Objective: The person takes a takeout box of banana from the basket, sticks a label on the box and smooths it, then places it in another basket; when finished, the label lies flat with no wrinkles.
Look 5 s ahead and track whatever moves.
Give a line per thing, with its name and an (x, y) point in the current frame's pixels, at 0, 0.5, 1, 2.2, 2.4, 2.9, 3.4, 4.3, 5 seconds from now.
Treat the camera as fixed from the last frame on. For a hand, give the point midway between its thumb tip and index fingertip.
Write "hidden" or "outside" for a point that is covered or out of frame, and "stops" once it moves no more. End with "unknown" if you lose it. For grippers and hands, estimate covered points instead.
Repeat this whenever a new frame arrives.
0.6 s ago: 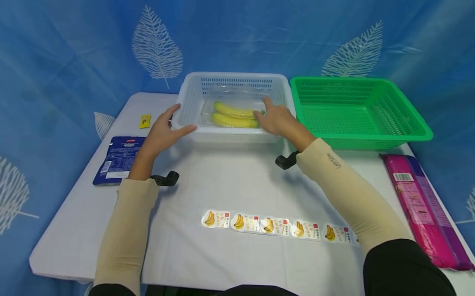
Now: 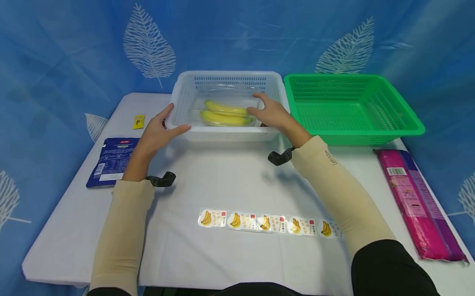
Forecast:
clear plastic box of bananas: (226, 106) (228, 105) (229, 103) (238, 91) (237, 96) (247, 118) (262, 148) (270, 170) (273, 175)
right hand: (252, 100) (253, 95) (256, 92) (277, 88) (281, 94) (299, 118) (316, 146) (317, 171) (315, 174)

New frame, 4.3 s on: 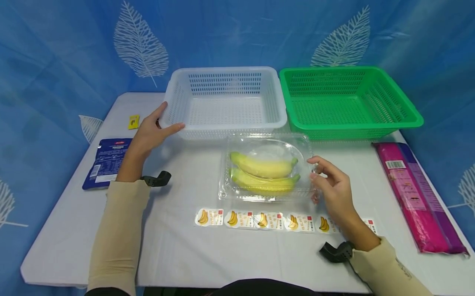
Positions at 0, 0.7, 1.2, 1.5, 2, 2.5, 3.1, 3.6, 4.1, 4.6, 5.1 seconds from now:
banana label sticker: (209, 217) (209, 217) (209, 217) (209, 217) (209, 217) (209, 217) (209, 217) (212, 218) (211, 219) (208, 216) (200, 213)
left hand: (173, 111) (174, 111) (171, 103) (194, 129) (223, 204) (223, 217) (225, 218) (223, 220) (225, 217) (217, 212) (196, 205)

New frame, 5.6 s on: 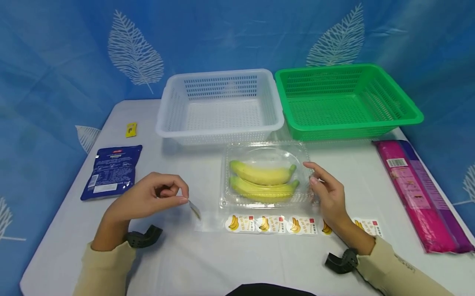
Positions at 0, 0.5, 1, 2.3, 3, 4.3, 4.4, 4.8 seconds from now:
banana label sticker: (194, 210) (219, 176) (245, 172) (265, 168) stops
left hand: (185, 201) (216, 172) (253, 164) (274, 159) (270, 172) (219, 159) (221, 161) (230, 171)
right hand: (312, 172) (312, 172) (312, 172) (312, 172) (312, 172) (313, 170) (315, 168) (323, 161)

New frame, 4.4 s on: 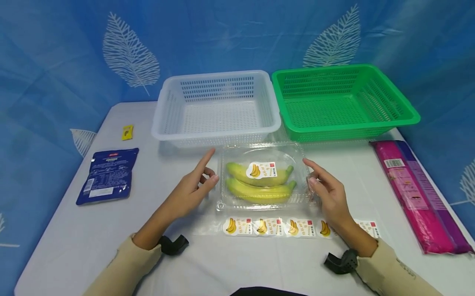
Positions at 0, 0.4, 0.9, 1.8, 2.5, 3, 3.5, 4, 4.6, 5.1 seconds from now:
clear plastic box of bananas: (263, 177) (265, 176) (267, 177) (267, 177) (269, 176) (273, 173) (286, 169) (291, 149) (296, 108) (311, 91)
banana label sticker: (262, 170) (263, 172) (263, 172) (263, 172) (264, 171) (269, 170) (281, 164) (283, 142) (288, 101) (307, 82)
left hand: (218, 163) (227, 174) (230, 176) (233, 179) (233, 179) (233, 176) (239, 170) (242, 149) (251, 107) (275, 86)
right hand: (312, 170) (320, 162) (355, 142) (383, 118) stops

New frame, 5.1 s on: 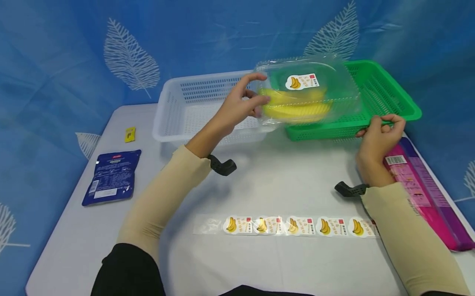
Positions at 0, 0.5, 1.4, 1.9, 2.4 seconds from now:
clear plastic box of bananas: (307, 90) (326, 78) (334, 94) (338, 98) (337, 100)
banana label sticker: (302, 81) (322, 68) (334, 85) (341, 93) (335, 95)
left hand: (271, 86) (293, 74) (314, 83) (324, 89) (315, 93)

